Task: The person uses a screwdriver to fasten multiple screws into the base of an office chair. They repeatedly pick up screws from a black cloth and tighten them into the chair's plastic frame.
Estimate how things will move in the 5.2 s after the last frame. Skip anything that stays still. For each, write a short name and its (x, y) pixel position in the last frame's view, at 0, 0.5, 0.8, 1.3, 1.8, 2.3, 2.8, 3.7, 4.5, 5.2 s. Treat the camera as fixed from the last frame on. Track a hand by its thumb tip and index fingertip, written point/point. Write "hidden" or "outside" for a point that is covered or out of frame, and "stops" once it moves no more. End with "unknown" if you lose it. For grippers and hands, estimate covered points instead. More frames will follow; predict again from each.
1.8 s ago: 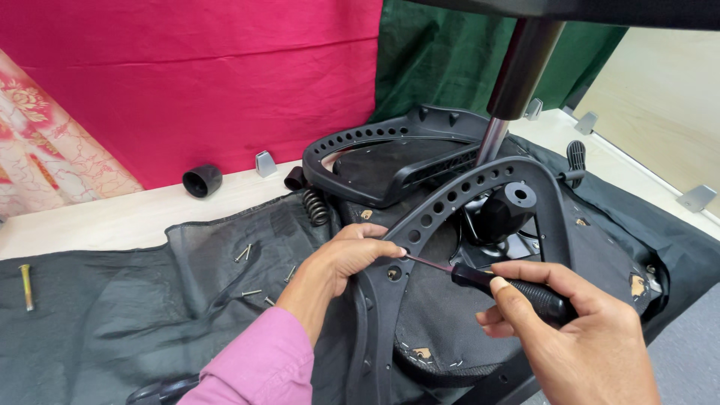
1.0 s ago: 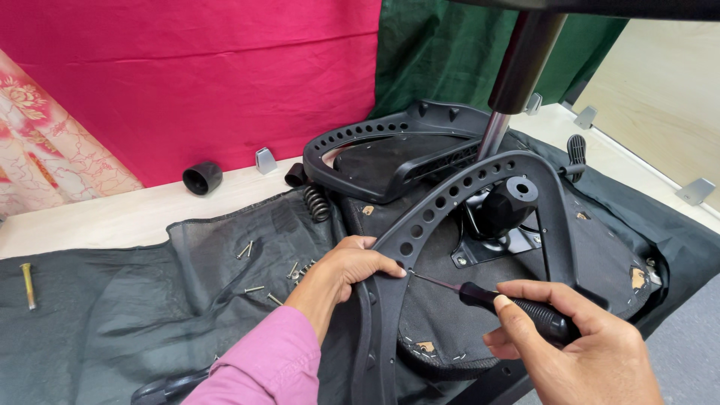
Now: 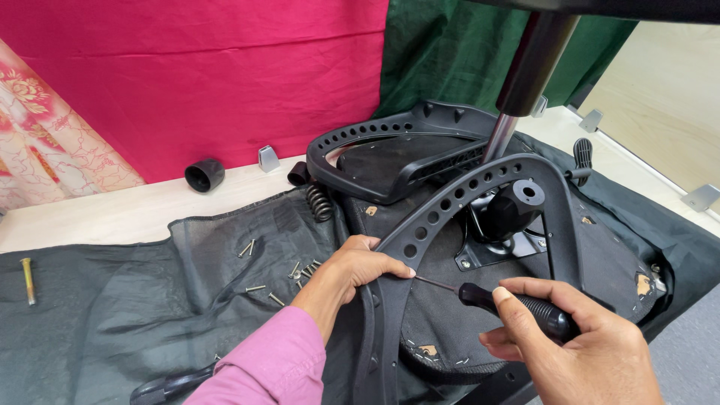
black-handled screwdriver: (501, 303) (501, 302) (502, 301) (517, 295) (514, 298) (512, 296) (498, 298) (501, 304) (558, 256) (553, 259)
small metal screw: (415, 276) (414, 274) (414, 276) (415, 271) (413, 273) (412, 272) (418, 287) (432, 320) (431, 241) (428, 244)
left hand: (409, 274)/(398, 260) (407, 274)/(402, 264) (407, 271)/(402, 263) (402, 271)/(402, 261) (402, 271)/(399, 260) (406, 271)/(401, 263) (407, 272)/(403, 261) (407, 273)/(401, 259) (411, 225)/(421, 246) (419, 233)/(433, 243)
right hand: (502, 296)/(504, 294) (504, 295)/(505, 294) (509, 285)/(507, 292) (571, 264)/(547, 297) (565, 266)/(539, 301) (561, 263)/(538, 296) (497, 313)/(504, 288) (511, 299)/(526, 289) (627, 240)/(629, 241) (621, 245)/(625, 243)

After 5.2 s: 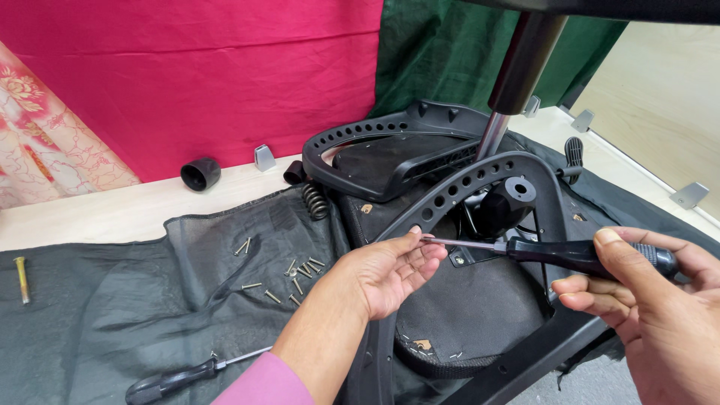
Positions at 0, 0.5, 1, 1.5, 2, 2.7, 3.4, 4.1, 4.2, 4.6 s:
black-handled screwdriver: (547, 252) (539, 249) (541, 246) (530, 255) (518, 260) (495, 299) (494, 302) (486, 303) (481, 302) (473, 294)
small metal screw: (424, 239) (418, 229) (418, 226) (411, 224) (409, 220) (411, 264) stops
left hand: (415, 228)/(429, 238) (413, 215)/(427, 227) (411, 213)/(427, 225) (404, 212)/(416, 223) (402, 202)/(417, 220) (400, 264)/(392, 232) (403, 275)/(396, 252) (405, 266)/(403, 253) stops
right hand: (613, 236)/(617, 235) (602, 235)/(605, 238) (612, 233)/(616, 234) (582, 236)/(576, 254) (535, 256)/(549, 278) (513, 301)/(517, 303) (511, 300)/(516, 311) (497, 332)/(526, 300) (504, 335)/(527, 302) (484, 306)/(505, 297)

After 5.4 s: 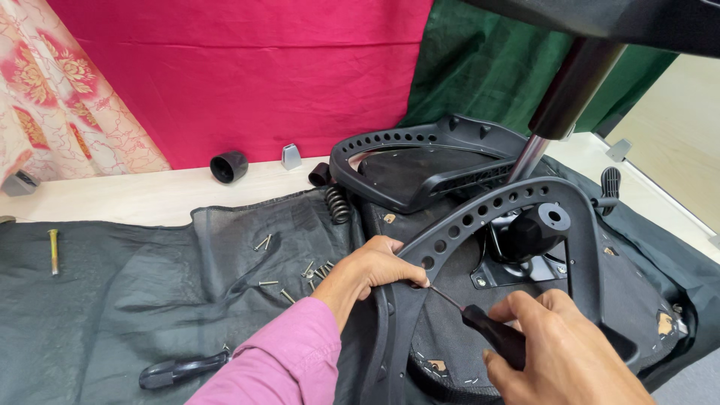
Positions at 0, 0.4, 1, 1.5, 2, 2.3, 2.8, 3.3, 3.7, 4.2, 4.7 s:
black-handled screwdriver: (486, 326) (492, 315) (491, 320) (490, 310) (496, 314) (489, 303) (481, 296) (483, 291) (486, 300) (488, 302) (478, 305)
left hand: (424, 282)/(419, 271) (424, 281)/(418, 269) (424, 288)/(419, 264) (425, 286)/(409, 249) (426, 287)/(417, 259) (425, 288)/(417, 263) (426, 287)/(413, 257) (427, 285)/(407, 248) (427, 291)/(417, 265) (428, 291)/(414, 260) (427, 291)/(418, 267)
right hand: (487, 357)/(502, 316) (482, 334)/(515, 311) (495, 339)/(500, 316) (478, 320)/(495, 299) (505, 337)/(509, 314) (495, 315)/(512, 305) (497, 296)/(522, 298) (489, 290)/(528, 292) (497, 291)/(524, 313) (504, 312)/(540, 288) (477, 296)/(514, 339)

